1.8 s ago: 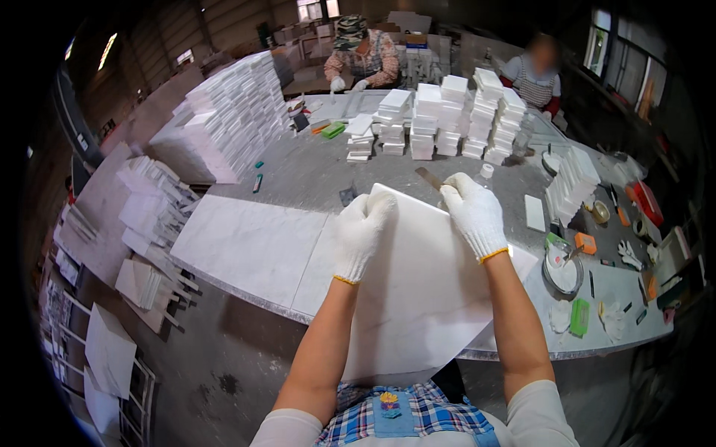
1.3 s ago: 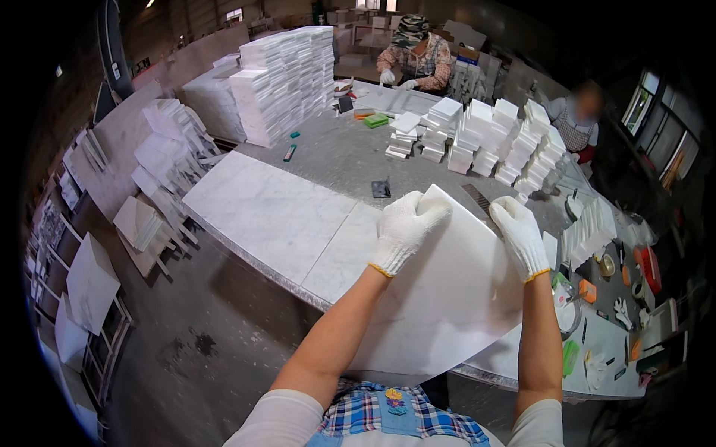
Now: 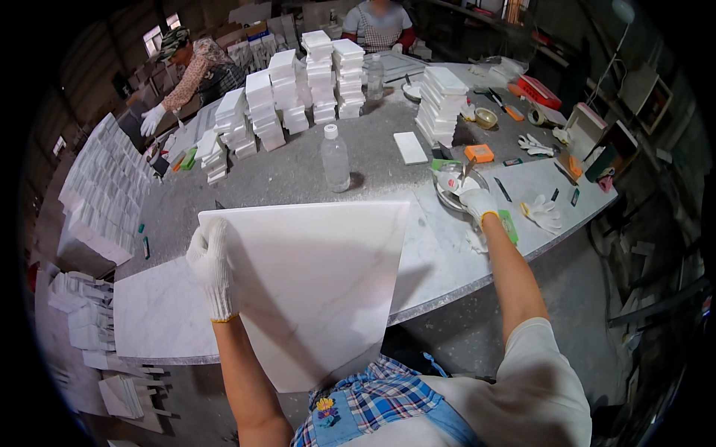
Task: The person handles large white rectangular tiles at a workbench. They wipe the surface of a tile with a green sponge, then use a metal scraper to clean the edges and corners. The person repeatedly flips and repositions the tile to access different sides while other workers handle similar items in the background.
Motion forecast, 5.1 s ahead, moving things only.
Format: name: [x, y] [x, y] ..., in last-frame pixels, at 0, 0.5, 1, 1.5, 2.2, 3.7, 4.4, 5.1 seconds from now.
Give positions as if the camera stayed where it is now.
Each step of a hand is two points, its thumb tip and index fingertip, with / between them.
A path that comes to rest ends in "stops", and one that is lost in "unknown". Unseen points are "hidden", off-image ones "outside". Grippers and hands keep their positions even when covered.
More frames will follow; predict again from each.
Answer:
large white marble tile: [313, 285] [314, 286] [307, 275] [296, 284] stops
metal scraper blade: [467, 173] [467, 170] [402, 150] [246, 177] [240, 191] [250, 185] [236, 197] [221, 192]
left hand: [217, 221]/[222, 225] [218, 219]/[224, 225] [236, 214]/[238, 226] [216, 212]/[236, 223] [219, 211]/[236, 219] [239, 212]/[242, 225] stops
right hand: [462, 197]/[465, 196] [461, 194]/[461, 197] [420, 153]/[413, 153] [266, 171]/[264, 173] [256, 185]/[255, 183] [239, 184]/[238, 192] [234, 190]/[233, 196] [230, 188]/[230, 195]

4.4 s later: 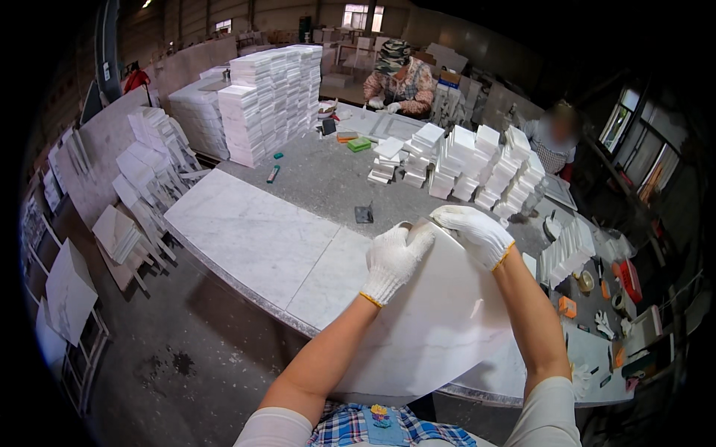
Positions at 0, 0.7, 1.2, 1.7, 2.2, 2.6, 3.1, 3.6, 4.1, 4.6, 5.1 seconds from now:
metal scraper blade: [434, 222] [425, 209] [449, 208] [552, 299] [555, 316] hidden hidden hidden hidden hidden hidden
small glue bottle with red label: [539, 315] [539, 315] [539, 315] [539, 315] [539, 315] [539, 311] [539, 313] [509, 238] [465, 227] stops
left hand: [431, 235]/[411, 238] [431, 235]/[412, 238] [429, 231]/[412, 244] [414, 224]/[404, 238] [405, 223]/[401, 233] [409, 222]/[406, 236] [422, 229]/[408, 246] [431, 233]/[412, 246] stops
right hand: [440, 217]/[431, 219] [437, 213]/[428, 217] [461, 211]/[455, 215] [561, 307]/[556, 308] [549, 339]/[548, 341] [543, 312]/[546, 310] [541, 306]/[546, 311] [515, 237]/[508, 230] [473, 215]/[466, 216] stops

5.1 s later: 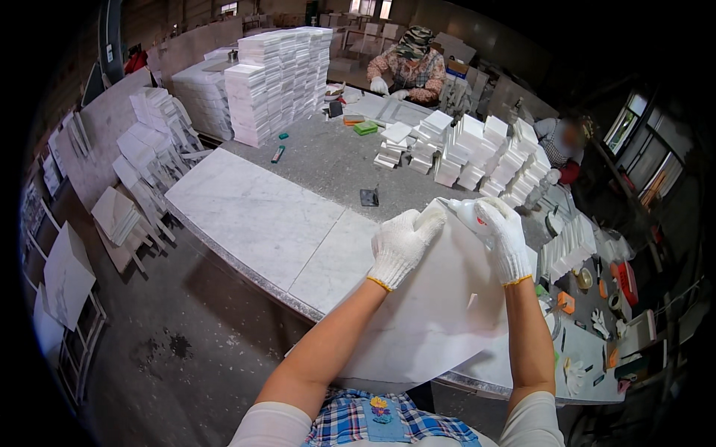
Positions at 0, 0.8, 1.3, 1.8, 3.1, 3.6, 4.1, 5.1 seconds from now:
metal scraper blade: hidden hidden hidden hidden [555, 311] [554, 310] [553, 310] [487, 219]
small glue bottle with red label: [472, 216] [472, 217] [471, 215] [501, 213] [540, 309] [540, 309] [540, 309] hidden
left hand: [441, 218]/[418, 235] [441, 218]/[418, 234] [441, 219]/[419, 234] [437, 217]/[417, 232] [404, 212]/[399, 229] [406, 212]/[398, 231] [410, 213]/[404, 231] [432, 224]/[413, 240]
right hand: [481, 205]/[473, 207] [481, 205]/[473, 208] [479, 207]/[472, 208] [509, 209]/[501, 205] [541, 332]/[542, 336] [543, 327]/[543, 328] [533, 325]/[533, 327] [506, 230]/[495, 227]

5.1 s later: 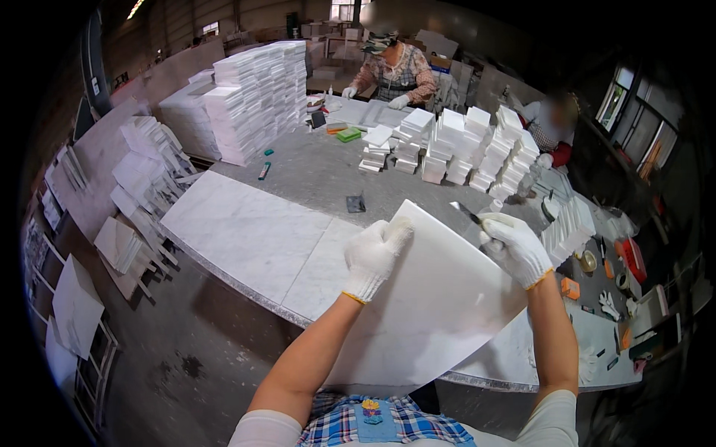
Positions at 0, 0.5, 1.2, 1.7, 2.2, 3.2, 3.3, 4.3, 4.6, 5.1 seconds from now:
large white marble tile: [421, 304] [414, 303] [416, 304] [415, 304] [416, 303] [408, 305] [408, 305] [403, 312] [406, 311] [407, 307]
metal scraper blade: [468, 213] [426, 203] [422, 202] [424, 200] [426, 203] [476, 199] [477, 199] [484, 197] [483, 201] [464, 232]
left hand: [408, 225]/[394, 243] [409, 227]/[393, 242] [411, 227]/[392, 242] [411, 227]/[392, 241] [411, 227]/[392, 241] [394, 252]/[377, 261] [391, 256]/[375, 264] [296, 356]/[272, 346] [314, 355]/[301, 345] [317, 352]/[310, 354]
right hand: [487, 222]/[478, 220] [448, 208]/[442, 204] [446, 210]/[439, 206] [447, 209]/[440, 205] [450, 211]/[443, 206] [482, 221]/[486, 206] [484, 220]/[487, 208] [489, 223]/[482, 211] [473, 229]/[475, 217] [454, 243]/[462, 241]

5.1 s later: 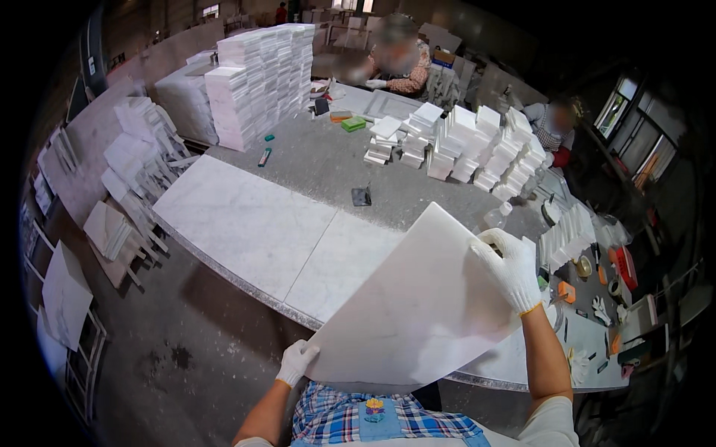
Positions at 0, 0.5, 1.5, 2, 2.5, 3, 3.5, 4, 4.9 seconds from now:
large white marble tile: [416, 307] [431, 307] [382, 328] [362, 327] [360, 326] [365, 322] [366, 324] [377, 321] [392, 317]
metal scraper blade: [483, 236] [524, 232] [479, 289] [453, 280] [447, 277] [451, 278] [452, 275] [454, 277] [456, 240]
left hand: [318, 349]/[310, 351] [301, 329]/[291, 334] [266, 313]/[254, 315] [257, 318]/[248, 322] [252, 320]/[243, 325] [246, 321]/[243, 325] [255, 326]/[244, 322] [300, 285]/[286, 279] [423, 259]/[407, 259]
right hand: [474, 246]/[480, 244] [521, 249]/[522, 252] [472, 290]/[468, 298] [445, 280]/[444, 289] [440, 277]/[439, 287] [444, 303]/[442, 297] [443, 285]/[446, 290] [446, 282]/[445, 293] [461, 264]/[459, 246]

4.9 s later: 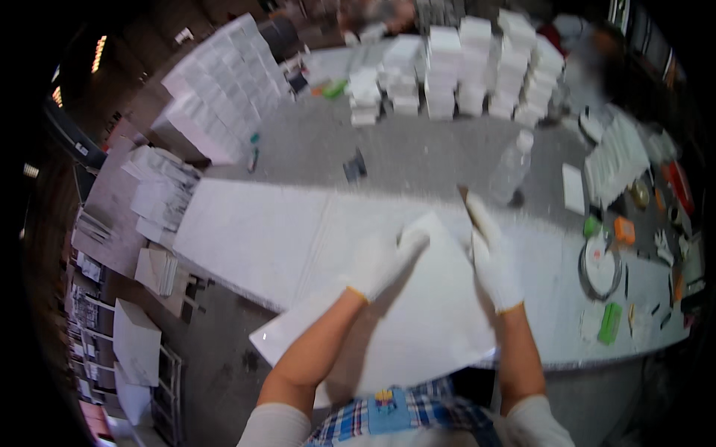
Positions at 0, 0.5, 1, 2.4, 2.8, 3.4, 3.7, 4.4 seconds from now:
large white marble tile: [397, 313] [398, 316] [399, 317] [400, 316] [400, 316] [398, 319] [399, 319] [384, 326]
metal scraper blade: [467, 201] [438, 207] [442, 211] [440, 214] [437, 213] [439, 215] [440, 213] [484, 254]
right hand: [477, 233]/[472, 208] [458, 228]/[455, 220] [459, 235]/[458, 224] [454, 238]/[455, 229] [447, 231]/[450, 227] [448, 231]/[449, 229] [452, 231]/[454, 227] [489, 275]/[490, 269]

